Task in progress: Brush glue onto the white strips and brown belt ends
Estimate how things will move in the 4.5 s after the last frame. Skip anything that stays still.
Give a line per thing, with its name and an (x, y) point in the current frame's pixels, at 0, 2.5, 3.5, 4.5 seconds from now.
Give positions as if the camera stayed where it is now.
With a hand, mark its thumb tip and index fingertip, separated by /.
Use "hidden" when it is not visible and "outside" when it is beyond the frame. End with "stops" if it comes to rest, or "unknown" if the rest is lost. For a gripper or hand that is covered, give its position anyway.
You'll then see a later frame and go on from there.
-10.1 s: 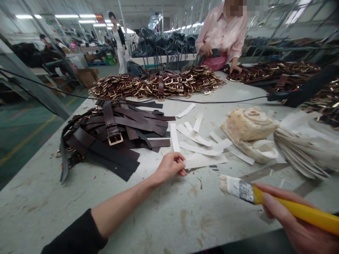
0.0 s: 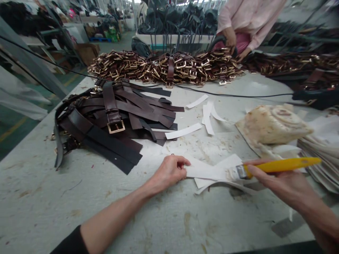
yellow-handled glue brush: (273, 167) (308, 175) (277, 194) (243, 168)
white strip: (208, 171) (211, 145) stops
white strip: hidden (216, 168) (218, 132) (218, 132)
left hand: (183, 173)/(190, 168) (190, 159)/(192, 156) (192, 159)/(192, 154) (191, 167)/(192, 161)
right hand: (246, 165)/(244, 166) (287, 169)/(284, 169) (249, 182)/(248, 169) (222, 164)/(218, 161)

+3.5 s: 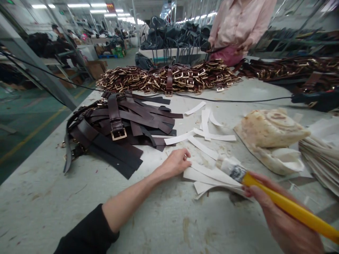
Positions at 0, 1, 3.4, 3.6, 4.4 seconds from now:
yellow-handled glue brush: (273, 198) (236, 171) hidden (319, 200) (226, 170)
white strip: (211, 173) (207, 175) (205, 134) stops
white strip: hidden hidden (214, 177) (215, 178) (206, 177)
left hand: (190, 163)/(190, 159) (189, 172)/(190, 165) (201, 147)/(198, 146) (193, 177)/(189, 172) (187, 177)/(189, 165)
right hand: (244, 186)/(244, 173) (216, 168)/(214, 165) unknown

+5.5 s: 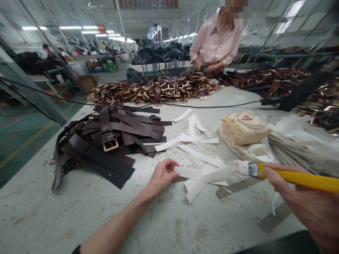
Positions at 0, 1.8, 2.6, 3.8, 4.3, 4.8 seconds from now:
yellow-handled glue brush: (283, 176) (268, 183) (202, 160) (301, 183) (254, 178) (216, 174)
white strip: (197, 174) (169, 129) stops
white strip: hidden (201, 172) (196, 174) (184, 137) stops
white strip: hidden hidden hidden (213, 184) (208, 182) (189, 184)
left hand: (179, 174)/(178, 167) (178, 167)/(180, 164) (177, 170)/(182, 162) (183, 143)/(180, 137) (187, 188)/(192, 193) (180, 192)/(182, 177)
right hand: (267, 172)/(265, 169) (258, 179)/(257, 176) (192, 162)/(194, 163) (279, 175)/(278, 175) unknown

